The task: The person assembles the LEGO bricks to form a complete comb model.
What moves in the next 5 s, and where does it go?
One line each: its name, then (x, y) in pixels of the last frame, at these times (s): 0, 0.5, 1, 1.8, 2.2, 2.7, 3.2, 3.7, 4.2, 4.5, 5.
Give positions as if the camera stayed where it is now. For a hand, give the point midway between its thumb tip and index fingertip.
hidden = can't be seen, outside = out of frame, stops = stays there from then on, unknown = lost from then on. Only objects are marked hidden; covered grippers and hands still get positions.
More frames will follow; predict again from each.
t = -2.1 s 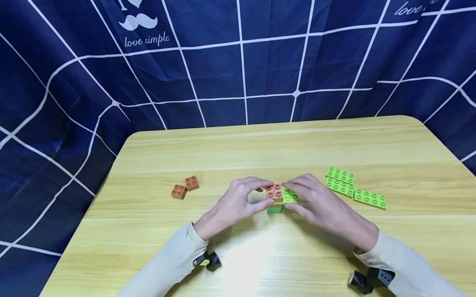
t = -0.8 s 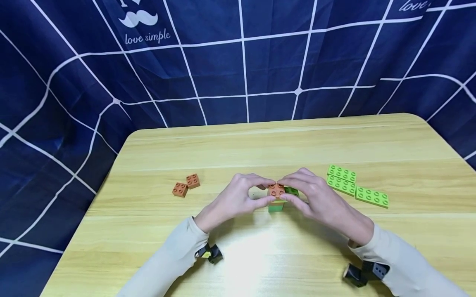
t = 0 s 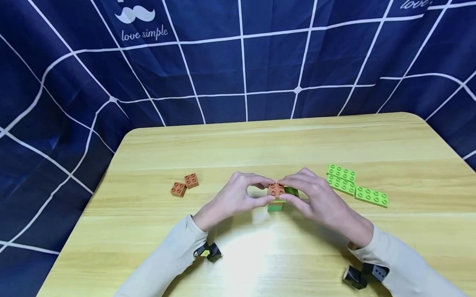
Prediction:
right hand: (286, 190) (287, 190) (291, 188) (342, 189) (373, 199) (388, 207) (393, 200) (386, 202) (386, 203) (386, 201) (380, 200)

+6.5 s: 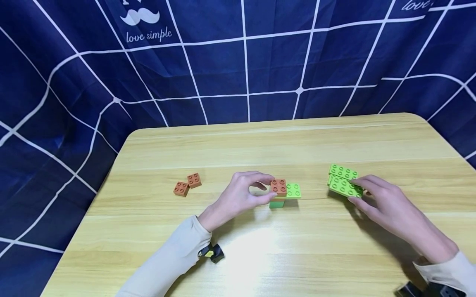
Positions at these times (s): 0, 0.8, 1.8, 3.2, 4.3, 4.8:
lime green 2x4 LEGO plate: (347, 187) (338, 184) (323, 180) (303, 176) (287, 183) (287, 184)
right hand: (359, 190) (348, 186) (335, 181) (313, 176) (296, 183) (296, 184)

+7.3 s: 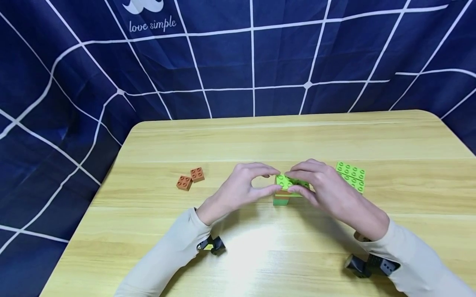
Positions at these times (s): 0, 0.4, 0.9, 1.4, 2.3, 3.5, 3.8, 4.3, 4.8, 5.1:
orange-brown 2x2 LEGO brick: (197, 175) (197, 175) (197, 175) (197, 175) (197, 175) (198, 174) (202, 172) (234, 171) (255, 173) (264, 173)
left hand: (288, 182) (288, 183) (290, 184) (288, 183) (257, 174) (205, 177) (210, 175) (241, 173) (262, 175) (270, 177)

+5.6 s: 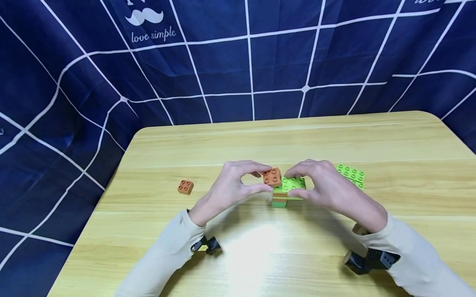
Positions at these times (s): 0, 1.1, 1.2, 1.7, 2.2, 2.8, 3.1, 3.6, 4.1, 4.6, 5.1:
right hand: (294, 185) (291, 180) (292, 180) (290, 180) (290, 181) (291, 181) (292, 182) (290, 181) (295, 180) (341, 168) (357, 177)

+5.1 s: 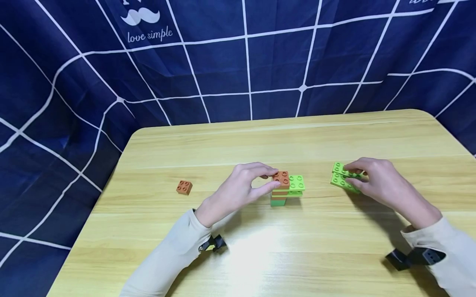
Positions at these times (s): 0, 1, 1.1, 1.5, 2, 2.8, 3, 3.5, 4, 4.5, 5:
lime green 2x4 LEGO plate: (346, 183) (344, 185) (344, 185) (344, 184) (342, 182) (330, 176) (327, 174) (320, 170) (310, 172) (298, 176) (291, 178)
right hand: (354, 175) (349, 186) (350, 186) (350, 183) (348, 180) (337, 174) (334, 172) (327, 170) (316, 170) (302, 175) (296, 176)

